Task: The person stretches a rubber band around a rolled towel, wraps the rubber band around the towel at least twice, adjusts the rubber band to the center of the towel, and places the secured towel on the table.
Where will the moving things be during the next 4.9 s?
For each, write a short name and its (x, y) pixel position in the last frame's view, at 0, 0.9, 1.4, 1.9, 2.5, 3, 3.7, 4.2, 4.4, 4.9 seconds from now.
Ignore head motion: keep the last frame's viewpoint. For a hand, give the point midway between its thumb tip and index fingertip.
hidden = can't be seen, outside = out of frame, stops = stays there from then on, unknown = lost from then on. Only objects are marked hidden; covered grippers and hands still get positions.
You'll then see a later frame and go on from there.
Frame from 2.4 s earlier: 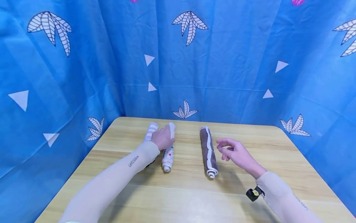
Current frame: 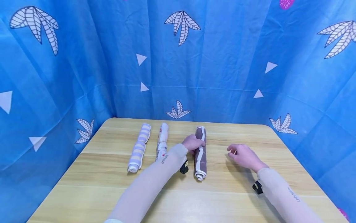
brown rolled towel with white trim: hidden (198, 150) (200, 150) (202, 148) (200, 148) (199, 147) (195, 149) (188, 149) (186, 149) (184, 149)
thin yellow rubber band: (229, 154) (229, 154) (229, 154) hidden hidden hidden hidden (226, 164) (225, 160) (222, 155)
right hand: (226, 153) (231, 156) (231, 157) (231, 159) (232, 156) (232, 162) (234, 168) (225, 162) (222, 157) (219, 152)

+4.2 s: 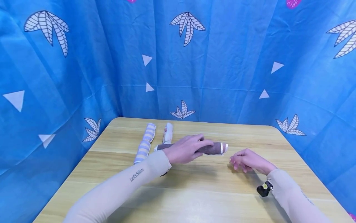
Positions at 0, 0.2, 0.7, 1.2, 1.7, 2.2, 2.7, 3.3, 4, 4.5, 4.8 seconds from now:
brown rolled towel with white trim: (192, 149) (190, 148) (188, 149) (188, 149) (189, 151) (188, 154) (188, 156) (185, 163) (188, 165) (191, 170) (188, 168)
thin yellow rubber band: (230, 165) (229, 161) (226, 155) (225, 152) (219, 152) (213, 148) (209, 146) (203, 144) (197, 144) stops
left hand: (207, 150) (205, 150) (202, 150) (202, 151) (203, 153) (201, 157) (201, 158) (194, 150) (193, 144) (195, 147) (193, 145)
right hand: (230, 163) (227, 157) (223, 153) (219, 150) (211, 146) (205, 148) (199, 152) (206, 147) (200, 161) (211, 131) (207, 135)

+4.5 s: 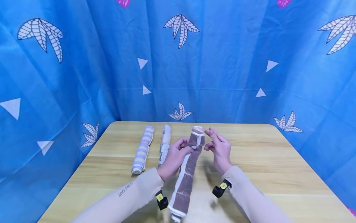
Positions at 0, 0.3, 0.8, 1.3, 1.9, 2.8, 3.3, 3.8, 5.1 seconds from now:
brown rolled towel with white trim: (188, 170) (185, 168) (177, 170) (175, 172) (177, 167) (180, 164) (179, 169) stops
thin yellow rubber band: (196, 146) (194, 145) hidden hidden hidden hidden hidden hidden (198, 158)
left hand: (192, 147) (190, 145) (193, 154) (189, 157) (191, 154) (196, 156) (193, 161) stops
right hand: (207, 131) (203, 135) (192, 142) (192, 152) (198, 147) stops

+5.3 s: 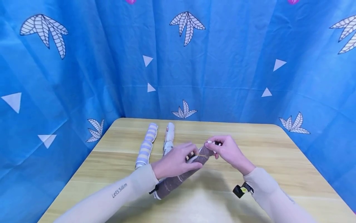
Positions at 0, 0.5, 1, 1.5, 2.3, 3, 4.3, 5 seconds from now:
brown rolled towel with white trim: (185, 170) (184, 167) (188, 166) (190, 162) (190, 163) (189, 164) (190, 164) (190, 161)
left hand: (197, 162) (197, 156) (200, 157) (202, 155) (200, 159) (197, 164) (196, 156) (200, 154)

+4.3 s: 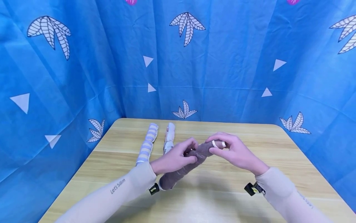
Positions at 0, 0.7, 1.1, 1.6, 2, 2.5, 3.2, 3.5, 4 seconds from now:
left hand: (196, 155) (200, 154) (198, 158) (198, 165) (197, 161) (194, 158) (203, 158) (203, 159) (197, 167)
right hand: (206, 146) (205, 142) (204, 145) (208, 142) (208, 139) (209, 143) (211, 143) (211, 143) (206, 146)

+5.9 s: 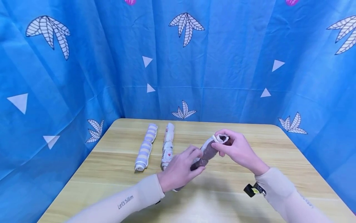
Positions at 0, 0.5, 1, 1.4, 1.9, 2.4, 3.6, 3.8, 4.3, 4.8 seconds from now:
brown rolled towel with white trim: (197, 163) (198, 161) (197, 163) (197, 164) (197, 164) (197, 164) (199, 159) (200, 157) (201, 154) (200, 159)
thin yellow rubber band: hidden hidden hidden hidden hidden (199, 163) (204, 157) stops
left hand: (202, 163) (201, 160) (198, 166) (196, 170) (195, 167) (194, 163) (202, 160) (201, 158) (204, 154) (201, 163)
right hand: (212, 143) (212, 139) (210, 143) (212, 142) (210, 140) (209, 143) (212, 136) (212, 136) (216, 133) (213, 138)

